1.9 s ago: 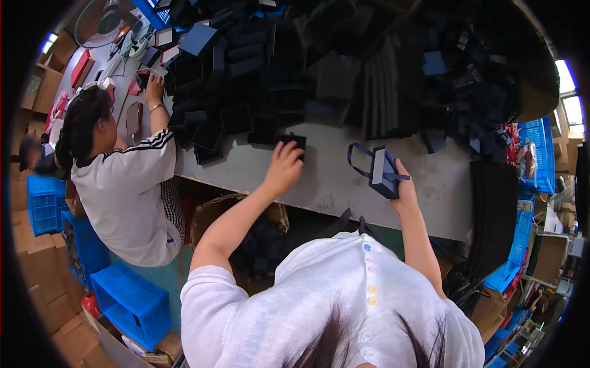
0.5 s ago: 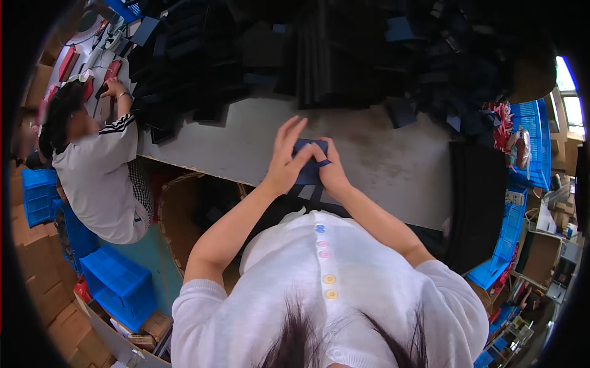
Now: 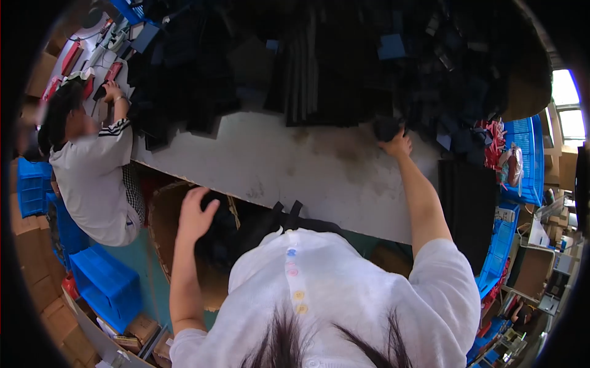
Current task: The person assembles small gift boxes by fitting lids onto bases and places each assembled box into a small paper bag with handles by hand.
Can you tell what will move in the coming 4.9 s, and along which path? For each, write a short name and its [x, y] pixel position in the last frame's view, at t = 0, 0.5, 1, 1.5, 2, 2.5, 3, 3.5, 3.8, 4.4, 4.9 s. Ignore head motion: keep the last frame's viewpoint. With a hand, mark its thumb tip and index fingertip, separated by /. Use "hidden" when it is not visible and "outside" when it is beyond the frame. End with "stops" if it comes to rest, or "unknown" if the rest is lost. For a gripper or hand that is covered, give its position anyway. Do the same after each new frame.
navy box sleeve with ribbon handles: [387, 129] [281, 185] [246, 174] [294, 156] [300, 167] [303, 171] [302, 174] [305, 174] [307, 171] [310, 180] [224, 214]
black box tray: [204, 123] [204, 123] [204, 123] [209, 133] [222, 150] [219, 149] [215, 150] [220, 152] [241, 151] [273, 183] hidden
left hand: [218, 203]/[210, 188] [283, 204]/[288, 166] [273, 194]/[238, 151] [210, 152]/[210, 139] [228, 171]/[223, 159] [229, 162]/[228, 162] [227, 159]/[226, 159] [205, 164]/[212, 137] [237, 176]/[229, 133] [266, 204]/[275, 160] [220, 209]/[217, 185]
right hand: [380, 145]/[406, 130] [305, 207]/[291, 153] [267, 125]/[265, 122] [302, 128]/[291, 139] [310, 140]/[300, 150] [314, 144]/[305, 154] [313, 147]/[304, 157] [314, 148]/[306, 158] [316, 144]/[312, 153] [314, 151]/[311, 157] [374, 140]/[375, 126]

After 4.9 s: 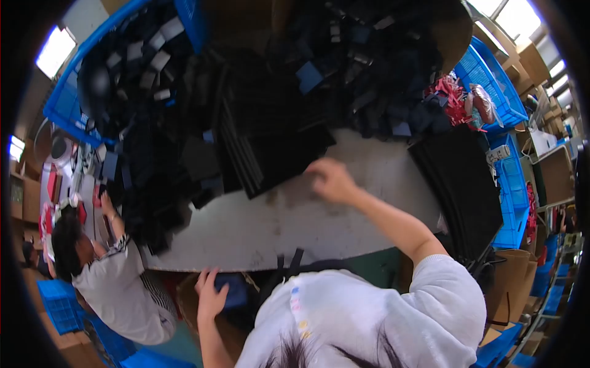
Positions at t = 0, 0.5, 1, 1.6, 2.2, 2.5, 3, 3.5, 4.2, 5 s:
navy box sleeve with ribbon handles: hidden [348, 143] [285, 214] [247, 243] [283, 214] [284, 218] [272, 226] [264, 258] hidden hidden
black box tray: [166, 221] [166, 221] [166, 221] [166, 221] [166, 221] [190, 227] [233, 241] hidden hidden hidden
navy box sleeve with ribbon handles: hidden hidden [336, 204] [336, 204] [336, 204] [336, 204] [336, 204] [336, 204] [264, 240] [255, 228]
left hand: [228, 286]/[218, 269] [251, 269]/[241, 255] [305, 238]/[290, 207] [273, 246]/[239, 233] [176, 234]/[164, 212] [203, 237]/[181, 215] [246, 258]/[229, 221] [253, 253]/[249, 237] [285, 257]/[255, 223] [246, 263]/[212, 235]
right hand: [323, 178]/[318, 165] [350, 144]/[353, 127] [303, 207]/[296, 204] [241, 194]/[237, 195] [274, 188]/[273, 199] [277, 193]/[277, 203] [260, 205]/[263, 211] [266, 257]/[256, 243] [267, 241]/[262, 221] [239, 217]/[237, 217]

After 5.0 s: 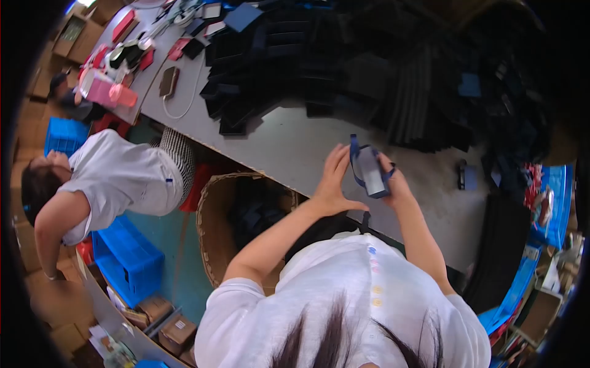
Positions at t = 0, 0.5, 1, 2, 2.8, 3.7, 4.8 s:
navy box sleeve with ribbon handles: [372, 171] [388, 178] [391, 176] hidden hidden hidden hidden
black box tray: [234, 121] [235, 107] [341, 166] hidden hidden hidden hidden
navy box sleeve with ribbon handles: [467, 178] [467, 178] [467, 178] [465, 171] [378, 195] [387, 174] [381, 205]
black box tray: hidden hidden [237, 125] [237, 125] [237, 125] [256, 139] hidden
left hand: [363, 200]/[353, 153] [260, 109]/[224, 101] [331, 188]/[324, 140] [307, 213]/[303, 195] [382, 215]/[372, 169] [255, 157]/[252, 124] [379, 195]/[383, 180]
right hand: [383, 153]/[372, 151] [400, 161]/[398, 162] [404, 161]/[404, 158] [461, 184]/[472, 163] [402, 162]/[396, 157] [401, 153]/[388, 158] [409, 211]/[407, 184]

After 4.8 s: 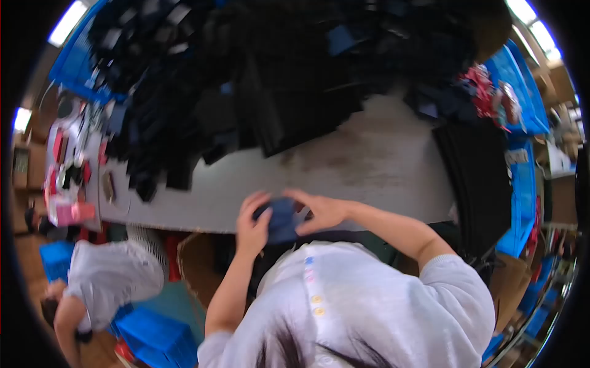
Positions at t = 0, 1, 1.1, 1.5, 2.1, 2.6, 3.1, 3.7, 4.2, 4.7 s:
navy box sleeve with ribbon handles: hidden [385, 133] [341, 179] [277, 194] [272, 177] [300, 178] [299, 190] [291, 210] hidden hidden
black box tray: [180, 177] [180, 177] [180, 177] [180, 177] [180, 177] [219, 209] [228, 196] [260, 223] hidden hidden
navy box sleeve with ribbon handles: hidden hidden [378, 168] [378, 168] [378, 168] [378, 168] [378, 168] [378, 168] [377, 165] [258, 230]
left hand: [267, 214]/[266, 198] [300, 190]/[310, 184] [300, 172]/[334, 175] [300, 217]/[270, 170] [216, 193]/[181, 178] [226, 223]/[194, 201] [234, 216]/[218, 180] [254, 216]/[247, 184] [211, 257]/[200, 244] [267, 245]/[255, 210]
right hand: [305, 213]/[298, 186] [390, 163]/[393, 125] [367, 207]/[352, 168] [295, 185]/[285, 159] [269, 158]/[257, 171] [299, 156]/[290, 168] [302, 168]/[302, 173] [286, 191]/[288, 190] [365, 170]/[386, 146] [272, 246]/[237, 232]

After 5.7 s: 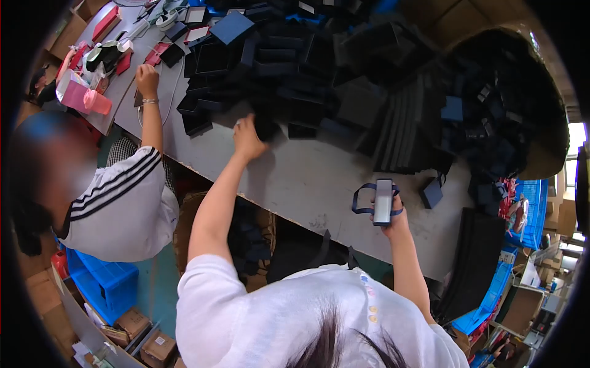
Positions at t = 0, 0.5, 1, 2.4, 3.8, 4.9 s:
navy box sleeve with ribbon handles: [383, 202] [373, 207] [378, 222] hidden hidden hidden
black box tray: [265, 126] [277, 170] [375, 240] hidden hidden hidden
navy box sleeve with ribbon handles: [431, 192] [431, 192] [431, 192] [352, 212] [381, 213] [359, 224]
black box tray: hidden hidden [322, 142] [322, 142] [307, 181] hidden
left hand: [266, 147]/[255, 117] [286, 180]/[259, 158] [344, 243]/[362, 202] [368, 243]/[368, 200] [308, 196]/[294, 161] [371, 221]/[372, 207]
right hand: [397, 184]/[380, 187] [390, 189]/[382, 191] [389, 202]/[384, 204] [377, 214]/[380, 195] [405, 200]/[391, 205] [381, 234]/[376, 214]

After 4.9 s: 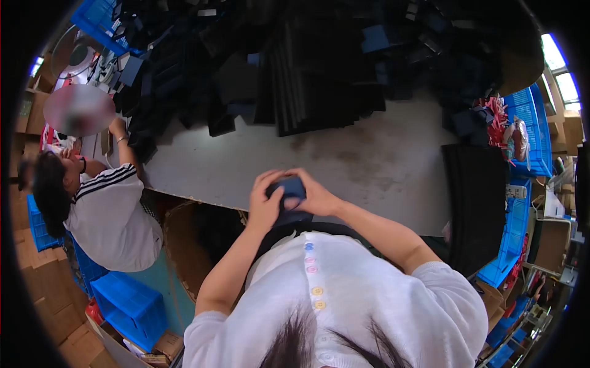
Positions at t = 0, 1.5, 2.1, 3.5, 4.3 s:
navy box sleeve with ribbon handles: hidden [306, 166] [292, 158] [304, 162] [303, 170]
black box tray: hidden hidden hidden [197, 169] [254, 178]
black box tray: hidden hidden hidden [185, 149] [180, 136]
left hand: [282, 191]/[281, 175] [315, 192]/[297, 142] [298, 181]/[268, 137] [193, 176]/[178, 164] [254, 204]/[240, 156]
right hand: [296, 202]/[291, 181] [316, 154]/[311, 139] [300, 132]/[289, 140] [308, 138]/[299, 147] [303, 148]/[312, 145]

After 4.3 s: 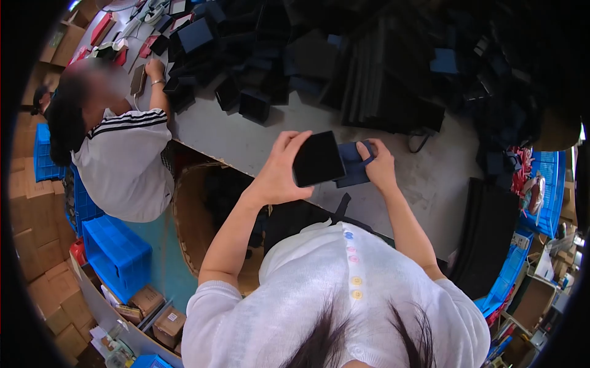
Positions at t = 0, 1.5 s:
left hand: [310, 186]/[310, 132] [303, 204]/[298, 183]
right hand: [364, 142]/[368, 142] [424, 143]/[436, 126]

